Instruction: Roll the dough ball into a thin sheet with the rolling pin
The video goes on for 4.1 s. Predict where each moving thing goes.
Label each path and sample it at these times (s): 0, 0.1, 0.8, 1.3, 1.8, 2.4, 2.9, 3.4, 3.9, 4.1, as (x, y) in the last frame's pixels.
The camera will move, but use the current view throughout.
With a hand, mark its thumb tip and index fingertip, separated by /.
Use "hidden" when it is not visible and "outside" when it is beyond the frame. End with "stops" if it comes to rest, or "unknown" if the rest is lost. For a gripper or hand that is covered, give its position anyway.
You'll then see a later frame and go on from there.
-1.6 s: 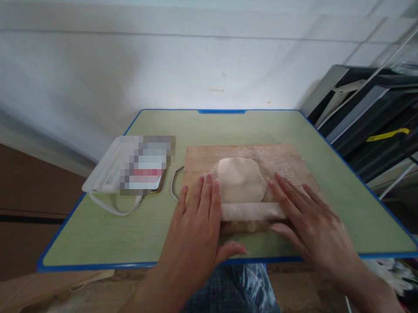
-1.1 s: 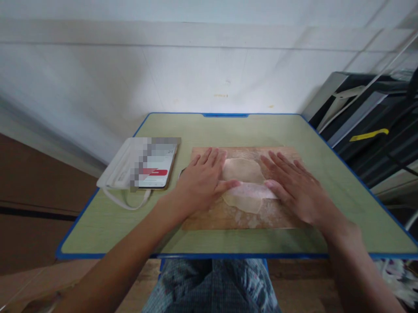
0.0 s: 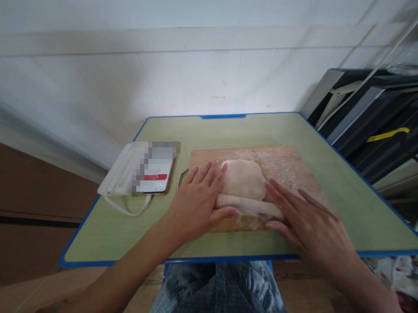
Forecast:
wooden rolling pin: (250, 207) (248, 209) (250, 216) (245, 188) (245, 207) (248, 205) (245, 185) (248, 210) (250, 220) (251, 230)
left hand: (240, 212)/(226, 168) (241, 220)/(228, 173) (243, 238)/(232, 181) (239, 169)/(228, 140) (240, 215)/(226, 173) (254, 226)/(231, 175) (241, 190)/(221, 161) (247, 227)/(228, 183) (231, 232)/(233, 210) (229, 167)/(225, 163)
right hand: (267, 222)/(266, 185) (267, 222)/(266, 188) (267, 224)/(268, 192) (264, 174)/(261, 154) (266, 207)/(262, 178) (261, 180)/(252, 159) (245, 157)/(241, 141) (269, 200)/(264, 166) (282, 222)/(272, 202) (289, 224)/(278, 213)

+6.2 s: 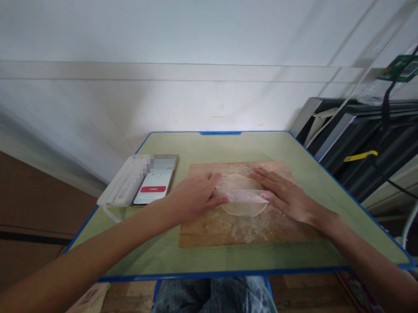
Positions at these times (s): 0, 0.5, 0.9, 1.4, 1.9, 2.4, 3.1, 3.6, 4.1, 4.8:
wooden rolling pin: (243, 197) (241, 202) (239, 211) (239, 224) (239, 194) (238, 216) (238, 224) (237, 209) (237, 223) (235, 219)
left hand: (228, 198)/(220, 185) (230, 202)/(221, 176) (230, 228)/(218, 184) (231, 248)/(218, 196) (229, 194)/(217, 170) (237, 225)/(214, 190) (236, 228)/(214, 196) (241, 211)/(216, 184) (240, 242)/(217, 201) (240, 242)/(217, 198)
right hand: (262, 194)/(251, 175) (264, 208)/(256, 182) (263, 224)/(258, 191) (263, 242)/(263, 204) (248, 178)/(242, 165) (264, 215)/(257, 184) (263, 231)/(260, 193) (257, 199)/(248, 177) (259, 227)/(254, 191) (258, 220)/(250, 188)

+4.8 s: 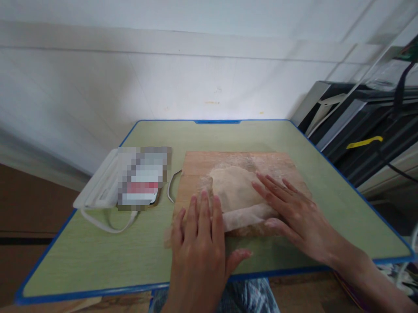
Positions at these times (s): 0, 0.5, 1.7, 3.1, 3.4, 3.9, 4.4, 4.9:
wooden rolling pin: (236, 219) (236, 212) (236, 215) (237, 221) (232, 212) (237, 230) (237, 228) (250, 212)
left hand: (243, 243)/(217, 197) (243, 233)/(214, 187) (237, 235)/(219, 191) (231, 239)/(225, 202) (225, 230)/(219, 195) (240, 253)/(231, 215) (215, 254)/(214, 233) (217, 222)/(219, 215)
right hand: (262, 220)/(253, 185) (259, 204)/(248, 175) (260, 211)/(249, 182) (256, 195)/(244, 173) (241, 178)/(233, 162) (259, 199)/(249, 171) (259, 196)/(249, 171) (267, 218)/(264, 197)

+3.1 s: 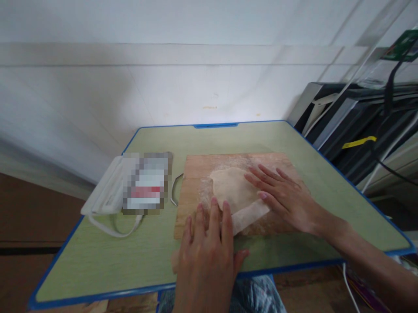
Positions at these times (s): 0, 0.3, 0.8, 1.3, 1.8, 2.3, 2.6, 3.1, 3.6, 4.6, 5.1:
wooden rolling pin: (238, 221) (233, 212) (239, 229) (238, 227) (250, 212) (252, 202) (251, 197) (246, 203) (250, 202) (250, 212) (250, 201)
left hand: (233, 239)/(226, 203) (227, 230)/(220, 196) (243, 252)/(231, 215) (218, 253)/(216, 233) (219, 223)/(220, 216) (224, 191)/(220, 172) (229, 167)/(224, 154) (223, 176)/(221, 158) (225, 172)/(222, 154) (221, 179)/(220, 163) (229, 169)/(222, 153)
right hand: (255, 195)/(242, 174) (240, 179)/(231, 164) (259, 198)/(247, 172) (258, 196)/(247, 171) (267, 217)/(263, 196) (271, 218)/(268, 203) (277, 215)/(269, 192) (281, 220)/(270, 194) (280, 213)/(267, 191) (272, 230)/(263, 205) (275, 216)/(262, 197)

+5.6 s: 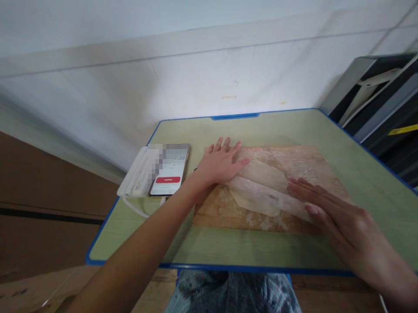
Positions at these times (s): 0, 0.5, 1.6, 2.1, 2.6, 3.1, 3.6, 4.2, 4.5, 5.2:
left hand: (249, 160)/(240, 142) (244, 166)/(235, 149) (247, 158)/(238, 142) unknown
right hand: (304, 210)/(286, 188) (300, 211)/(288, 188) (307, 195)/(288, 182) (304, 196)/(287, 185) (304, 192)/(292, 178) (306, 190)/(309, 199) (306, 187)/(306, 194) (301, 190)/(299, 195) (282, 202)/(274, 205) (253, 200)/(244, 202)

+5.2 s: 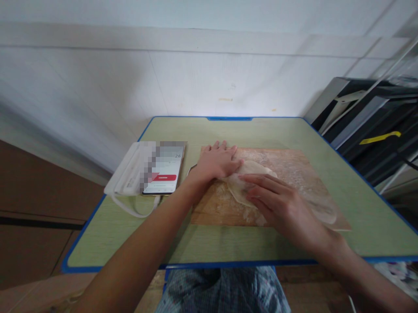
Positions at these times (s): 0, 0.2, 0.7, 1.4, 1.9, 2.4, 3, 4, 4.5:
wooden rolling pin: (269, 193) (268, 193) (267, 202) (265, 195) (266, 205) (266, 217) (261, 188) (254, 213) (259, 194)
left hand: (242, 161)/(235, 148) (242, 160)/(235, 148) (237, 171)/(233, 158) (238, 162)/(232, 147) (237, 172)/(232, 155) (227, 190)/(226, 168) (233, 161)/(227, 148) (231, 211)/(238, 179) (227, 179)/(224, 161)
right hand: (251, 197)/(241, 200) (259, 196)/(250, 183) (260, 219)/(265, 182) (268, 209)/(263, 173) (258, 229)/(268, 181) (254, 250)/(263, 199) (267, 174)/(256, 158) (270, 225)/(258, 192) (262, 179)/(248, 161)

